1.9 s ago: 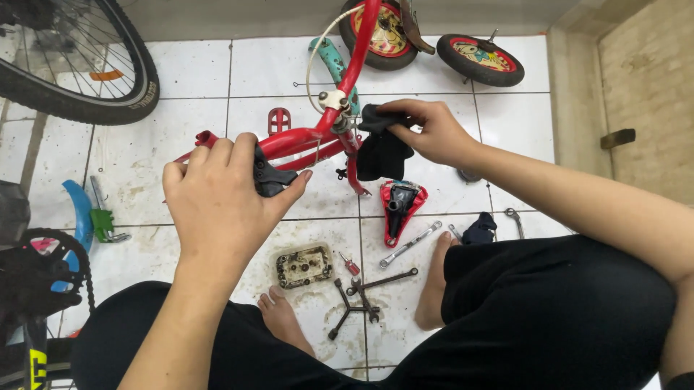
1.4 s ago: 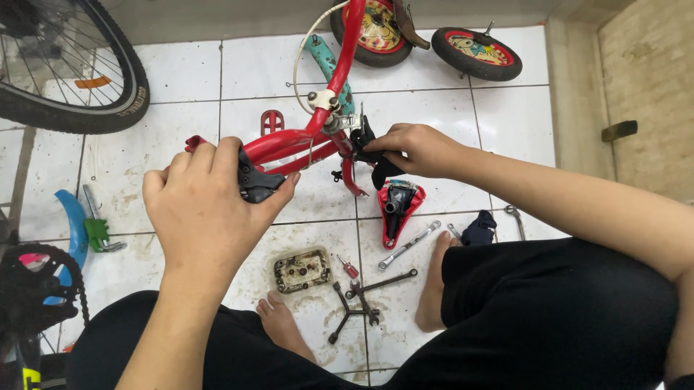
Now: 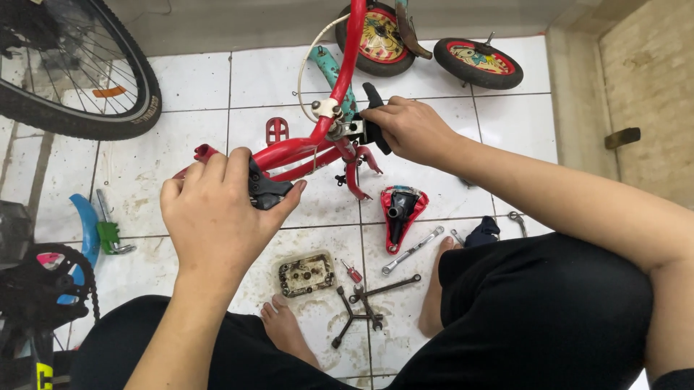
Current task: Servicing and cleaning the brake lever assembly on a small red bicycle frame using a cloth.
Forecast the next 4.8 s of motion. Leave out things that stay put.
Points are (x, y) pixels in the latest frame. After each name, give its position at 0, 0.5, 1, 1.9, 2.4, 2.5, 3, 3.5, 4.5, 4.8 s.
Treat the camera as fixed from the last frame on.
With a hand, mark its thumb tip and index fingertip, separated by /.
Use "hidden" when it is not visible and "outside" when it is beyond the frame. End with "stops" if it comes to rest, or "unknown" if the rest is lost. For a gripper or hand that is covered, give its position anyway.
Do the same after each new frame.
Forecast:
black cloth: (374, 121) (376, 122) (390, 133) (397, 102) (372, 144) (377, 148) (410, 117) (401, 166) (374, 146) (371, 150)
right hand: (385, 124)/(365, 116) (391, 133)/(368, 114) (401, 134)/(392, 128) (418, 64)/(421, 53) (381, 138)/(369, 132) (388, 137)/(376, 133) (421, 79)/(413, 66) (390, 149)/(373, 150) (374, 137)/(363, 127) (369, 135)/(361, 127)

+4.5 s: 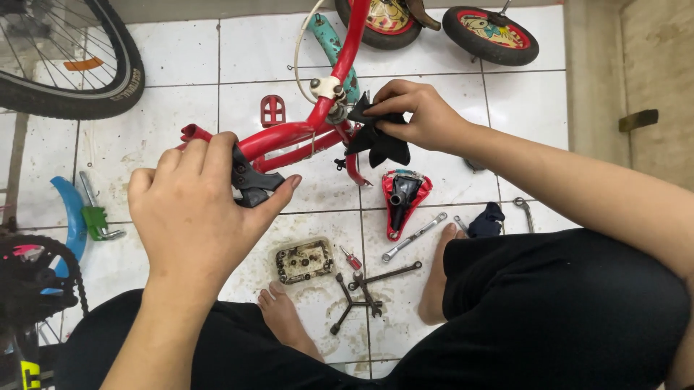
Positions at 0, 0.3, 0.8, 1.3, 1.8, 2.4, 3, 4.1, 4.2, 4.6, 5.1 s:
black cloth: (377, 135) (373, 140) (364, 135) (362, 134) (363, 135) (365, 136) (365, 138) (368, 140) stops
small red bicycle frame: (308, 129) (307, 131) (306, 130) (303, 120) (299, 120) (288, 121) (284, 125) (308, 124) stops
left hand: (297, 179)/(229, 152) (297, 180)/(230, 157) (303, 169)/(231, 156) (285, 156)/(218, 145) (284, 157)/(217, 141) (286, 157)/(216, 139) (291, 160)/(224, 122) (301, 164)/(235, 136) (301, 162)/(235, 137) (302, 163)/(235, 133) (303, 164)/(235, 140)
right hand: (378, 125)/(365, 114) (372, 122)/(363, 114) (366, 105)/(362, 94) (368, 101)/(361, 106) (372, 103)/(365, 102) (368, 106)/(367, 104) (366, 105)/(371, 105) (382, 110)/(380, 107) (386, 110)/(372, 103) (385, 108)/(377, 108) (378, 106)/(378, 108)

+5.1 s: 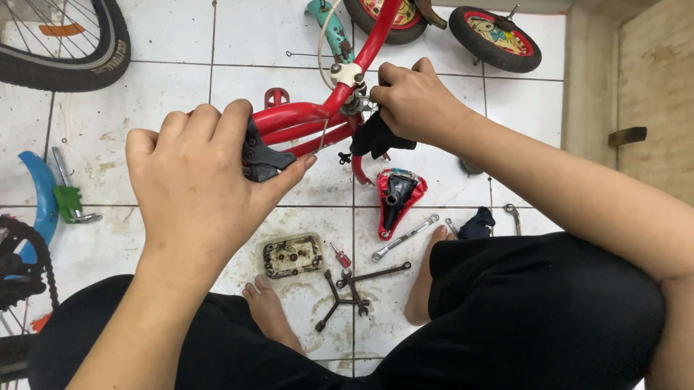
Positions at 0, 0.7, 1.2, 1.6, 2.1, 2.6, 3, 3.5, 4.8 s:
black cloth: (377, 135) (375, 132) (375, 139) (426, 99) (420, 109) (394, 125) (393, 131) (393, 131) (388, 127)
left hand: (312, 160)/(241, 129) (310, 157)/(238, 125) (308, 162)/(239, 131) (313, 159)/(247, 121) (318, 152)/(246, 124) (311, 147)/(245, 122) (312, 151)/(245, 120) (312, 151)/(241, 126) (309, 137)/(236, 108)
right hand: (386, 103)/(386, 105) (382, 107)/(375, 98) (373, 112)/(373, 106) (479, 50)/(470, 67) (444, 57)/(446, 57) (397, 115)/(381, 103) (396, 112)/(383, 105) (403, 111)/(377, 103) (395, 103)/(392, 89)

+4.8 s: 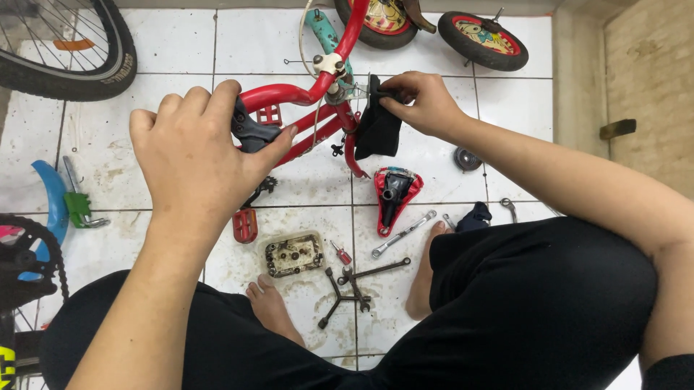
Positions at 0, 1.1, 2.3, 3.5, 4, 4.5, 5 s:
black cloth: (377, 125) (379, 123) (394, 80) (396, 68) (400, 64) (397, 95) (396, 112)
small red bicycle frame: (309, 106) (320, 103) (320, 102) (327, 90) stops
left hand: (299, 130)/(231, 105) (300, 133)/(239, 102) (302, 136)/(238, 110) (302, 137)/(255, 110) (298, 145)/(252, 108) (299, 141)/(255, 113) (302, 141)/(257, 110)
right hand: (383, 101)/(379, 89) (386, 94)/(386, 91) (407, 37)/(410, 41) (411, 26)/(415, 31) (415, 19)/(420, 23) (402, 58)/(395, 51) (396, 76)/(398, 66)

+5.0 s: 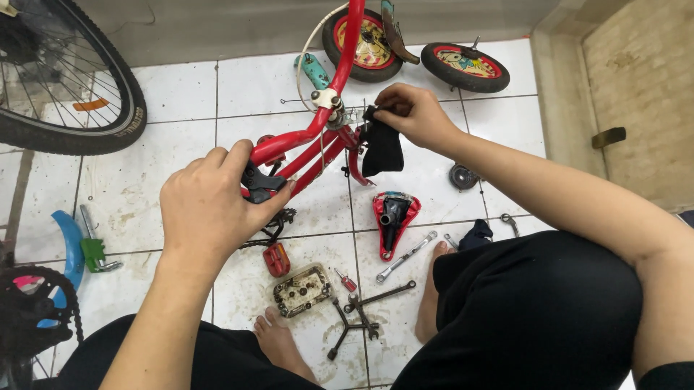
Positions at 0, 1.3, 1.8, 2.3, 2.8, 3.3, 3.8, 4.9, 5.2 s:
black cloth: (381, 146) (368, 156) (357, 149) (370, 141) (377, 125) (357, 150) (361, 156) (349, 151) (347, 150)
small red bicycle frame: (311, 139) (305, 141) (302, 140) (303, 141) (308, 142) (300, 141) (299, 142) (297, 137) (296, 133)
left hand: (289, 184)/(246, 161) (294, 185)/(254, 148) (293, 187)/(251, 152) (293, 186)/(249, 154) (297, 190)/(257, 152) (300, 183)/(251, 166) (300, 183)/(249, 164) stops
right hand: (377, 115)/(378, 105) (358, 126)/(361, 126) (359, 118)/(357, 113) (365, 106)/(359, 105) (379, 79)/(380, 78) (351, 126)/(348, 121) (349, 131)/(341, 126) (335, 121)/(339, 125) (338, 125)/(329, 120)

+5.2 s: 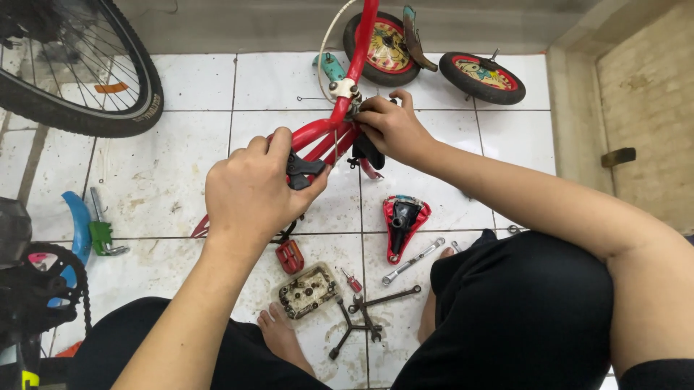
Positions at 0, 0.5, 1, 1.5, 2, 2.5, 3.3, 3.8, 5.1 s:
black cloth: (369, 149) (418, 142) (483, 67) (308, 152) (296, 159) (293, 157) (300, 166) (322, 155) (334, 153)
small red bicycle frame: (330, 128) (327, 130) (321, 140) (329, 144) (323, 152) (328, 150) (326, 153) (319, 152) (311, 155)
left hand: (326, 170)/(281, 152) (327, 167)/(278, 147) (327, 173)/(280, 151) (327, 191)/(269, 136) (317, 185)/(267, 137) (320, 181)/(266, 123) (324, 184)/(263, 119) (322, 181)/(268, 120) (323, 197)/(272, 126)
right hand: (362, 125)/(353, 119) (436, 100)/(429, 104) (517, 31)/(533, 34) (313, 149)/(293, 96) (307, 189)/(273, 148) (302, 175)/(274, 133) (310, 159)/(288, 134) (346, 151)/(313, 120) (356, 127)/(335, 122)

